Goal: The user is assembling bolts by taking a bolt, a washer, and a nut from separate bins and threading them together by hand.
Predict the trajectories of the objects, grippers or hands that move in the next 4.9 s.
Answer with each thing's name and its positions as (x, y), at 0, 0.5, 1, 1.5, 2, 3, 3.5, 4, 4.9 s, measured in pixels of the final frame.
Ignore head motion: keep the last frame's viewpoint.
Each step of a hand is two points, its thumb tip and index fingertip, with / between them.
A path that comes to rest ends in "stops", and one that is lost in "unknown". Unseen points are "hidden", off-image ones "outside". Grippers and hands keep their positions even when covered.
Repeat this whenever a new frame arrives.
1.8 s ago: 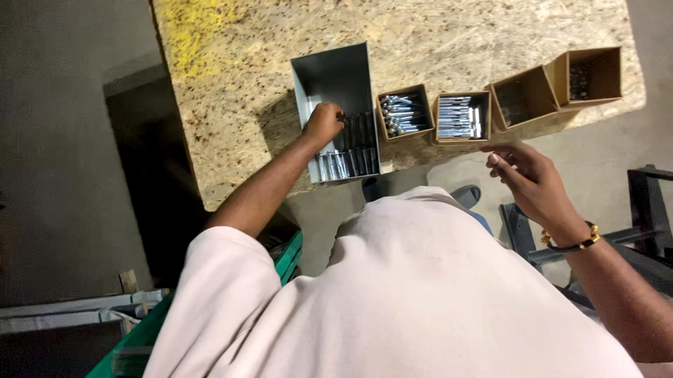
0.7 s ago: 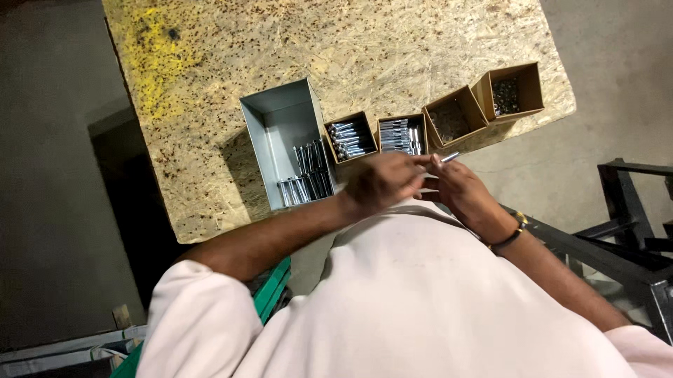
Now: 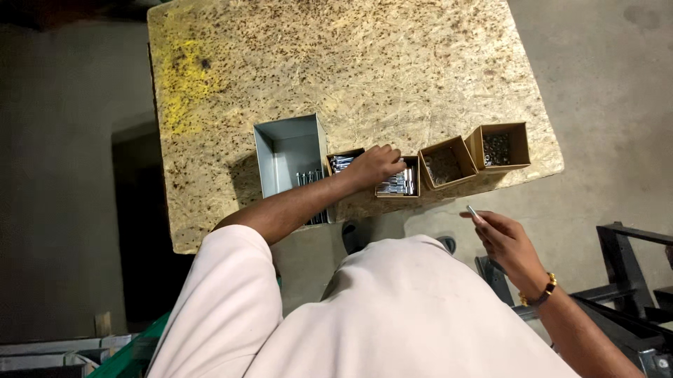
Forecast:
steel bolt: (474, 215) (448, 198) (461, 204) (484, 218) (541, 236) (531, 237) (522, 216) (587, 229) outside
steel sleeve tube: hidden (425, 167) (441, 196) (483, 217) (545, 240) (536, 241) (527, 221) hidden hidden
flat steel washer: hidden hidden hidden hidden hidden hidden (509, 183) (606, 232) outside
left hand: (396, 167)/(398, 166) (423, 175)/(426, 149) (462, 206)/(465, 196) (501, 227)/(526, 199) (445, 169)/(446, 165) (424, 171)/(423, 173) (498, 186)/(502, 184) (611, 239)/(621, 240) (475, 147)/(475, 148)
right hand: (477, 217)/(465, 218) (457, 199)/(454, 199) (464, 201)/(465, 201) (502, 202)/(490, 199) (550, 233)/(533, 223) (540, 233)/(535, 236) (532, 213)/(518, 219) (605, 221)/(579, 230) outside

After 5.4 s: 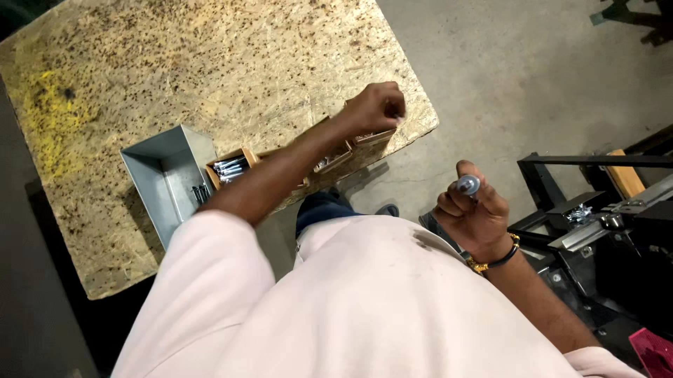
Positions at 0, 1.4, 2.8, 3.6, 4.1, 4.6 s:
steel bolt: (468, 185) (194, 279) (142, 345) (144, 342) (121, 349) (131, 351)
steel sleeve tube: hidden (197, 280) (146, 347) (148, 344) (124, 349) (134, 352)
flat steel washer: (468, 185) (190, 279) (138, 342) (139, 340) (109, 349) (121, 348)
small hex nut: (400, 118) (141, 314) (104, 369) (103, 369) (98, 355) (113, 352)
left hand: (386, 130)/(385, 124) (107, 343)/(151, 300) (100, 374)/(84, 353) (101, 376)/(86, 359) (96, 359)/(87, 352) (116, 353)/(100, 349)
right hand: (483, 180)/(475, 188) (193, 273)/(205, 284) (139, 333)/(140, 343) (141, 334)/(145, 342) (124, 349)/(133, 342) (132, 340)/(148, 357)

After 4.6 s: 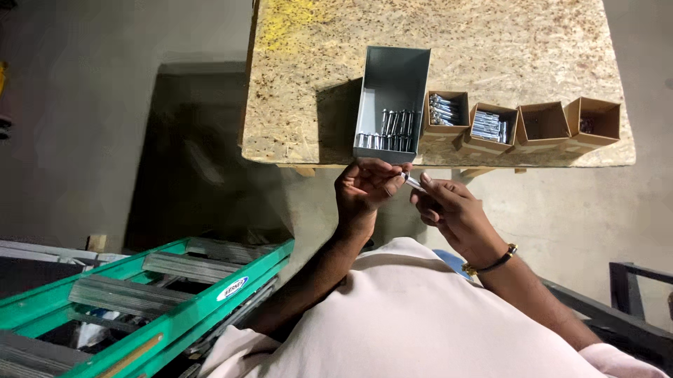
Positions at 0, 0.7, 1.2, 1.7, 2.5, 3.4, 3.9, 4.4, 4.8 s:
steel bolt: (415, 184) (402, 136) hidden hidden hidden hidden hidden hidden hidden
steel sleeve tube: (417, 186) (403, 139) hidden hidden hidden hidden hidden hidden hidden
flat steel washer: (407, 177) (397, 122) hidden hidden hidden hidden hidden hidden hidden
steel bolt: hidden hidden hidden hidden (444, 116) (522, 83) (488, 108) (584, 160) (671, 194)
steel sleeve tube: hidden hidden hidden hidden hidden (536, 69) (489, 104) (586, 161) outside
left hand: (407, 177)/(392, 168) (400, 118)/(396, 110) (371, 119)/(373, 121) (432, 109)/(431, 104) (437, 124)/(440, 116) (507, 103)/(512, 98) (481, 131)/(476, 127) (453, 165)/(431, 159) (520, 142)/(518, 133)
right hand: (420, 175)/(418, 199) (443, 168)/(432, 167) (515, 113)/(502, 124) (525, 116)/(525, 126) (487, 142)/(488, 133) (539, 75)/(527, 68) (488, 110)/(481, 113) (594, 149)/(577, 148) (671, 185)/(664, 184)

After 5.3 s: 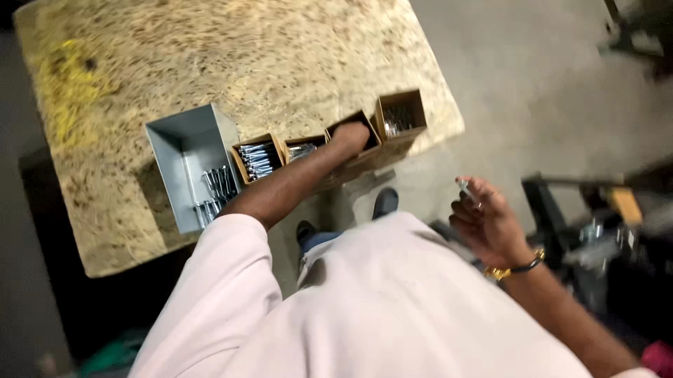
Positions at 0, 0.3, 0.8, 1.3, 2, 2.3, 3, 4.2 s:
steel bolt: (468, 192) (461, 160) (445, 140) (466, 146) (503, 160) (517, 160) (453, 165) (230, 352)
steel sleeve tube: (470, 195) (463, 162) (450, 145) (473, 156) (511, 170) (523, 170) hidden (233, 352)
flat steel washer: hidden hidden (433, 122) (468, 141) (501, 158) (516, 159) (452, 164) (227, 352)
left hand: (362, 141)/(360, 142) (353, 142)/(352, 144) (425, 134)/(437, 127) (464, 151)/(474, 148) (396, 127)/(398, 126) (396, 122)/(395, 125) (384, 206)/(378, 200) outside
right hand: (472, 185)/(456, 180) (459, 152)/(448, 152) (447, 130)/(444, 139) (479, 138)/(452, 131) (513, 156)/(498, 148) (529, 157)/(513, 149) (462, 160)/(452, 151) (221, 356)/(231, 342)

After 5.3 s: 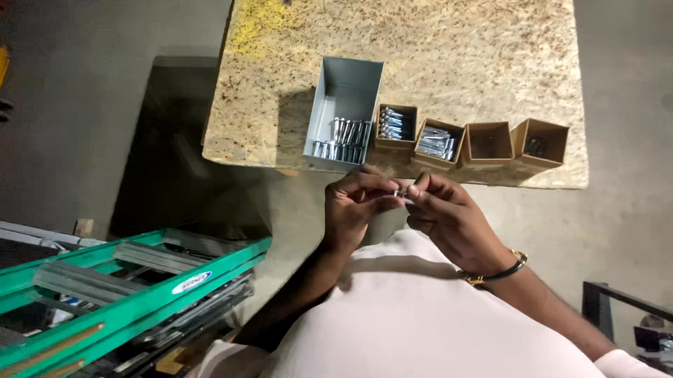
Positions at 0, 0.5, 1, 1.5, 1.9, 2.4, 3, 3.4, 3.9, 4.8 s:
steel bolt: (407, 196) (419, 199) (380, 187) (364, 179) (387, 174) (398, 168) (407, 165) (407, 169) (410, 172) (437, 179)
steel sleeve tube: hidden hidden hidden hidden (391, 177) (403, 172) (413, 169) (411, 173) (415, 176) (441, 183)
flat steel washer: (404, 195) (415, 198) (377, 186) (362, 178) (385, 171) (394, 165) (403, 162) (403, 165) (406, 167) (433, 178)
small hex nut: (399, 193) (413, 197) (370, 182) (354, 175) (376, 167) (391, 162) (401, 158) (400, 162) (403, 163) (434, 175)
left hand: (401, 194)/(394, 181) (412, 205)/(408, 191) (372, 191)/(365, 176) (361, 188)/(355, 171) (375, 170)/(377, 161) (382, 159)/(375, 116) (389, 163)/(380, 122) (399, 166)/(381, 132) (399, 164)/(392, 143) (435, 180)/(415, 183)
right hand: (412, 188)/(415, 196) (422, 192)/(426, 203) (383, 182)/(386, 189) (366, 175)/(371, 188) (391, 163)/(395, 175) (404, 156)/(408, 170) (413, 156)/(418, 169) (412, 158)/(416, 171) (415, 160)/(417, 174) (442, 169)/(445, 182)

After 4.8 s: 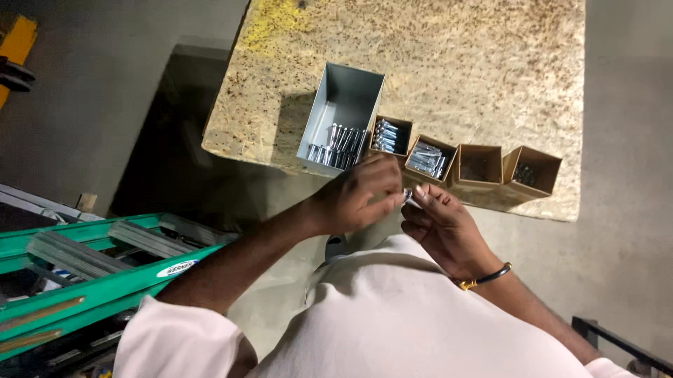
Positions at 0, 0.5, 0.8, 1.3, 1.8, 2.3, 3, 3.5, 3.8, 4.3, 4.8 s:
steel bolt: (411, 198) (412, 199) (389, 174) (339, 137) (334, 132) (336, 121) (335, 148) hidden hidden hidden hidden
steel sleeve tube: (414, 203) (417, 203) (385, 176) (340, 138) (335, 133) (336, 123) (334, 151) hidden hidden hidden hidden
flat steel washer: (407, 196) (409, 196) (377, 170) (331, 133) (328, 126) (334, 117) hidden hidden hidden hidden hidden
small hex nut: (405, 194) (405, 195) (382, 174) (351, 146) (327, 124) (333, 115) hidden hidden hidden hidden hidden
steel bolt: hidden hidden hidden hidden hidden hidden hidden hidden hidden (462, 157) (488, 185)
left hand: (405, 199)/(388, 200) (396, 200)/(398, 189) (378, 172)/(378, 175) (325, 135)/(334, 117) (320, 123)/(321, 131) (334, 114)/(332, 122) (344, 131)/(341, 117) (390, 135)/(393, 132) (392, 138)/(390, 139) (439, 179)/(432, 176) (427, 160)/(426, 158)
right hand: (417, 189)/(418, 201) (417, 191)/(421, 202) (396, 171)/(399, 180) (343, 154)/(346, 138) (344, 144)/(339, 153) (331, 131)/(329, 136) (393, 178)/(396, 168) (403, 181)/(407, 175) (408, 179)/(409, 176) (449, 167)/(442, 168) (494, 188)/(485, 194)

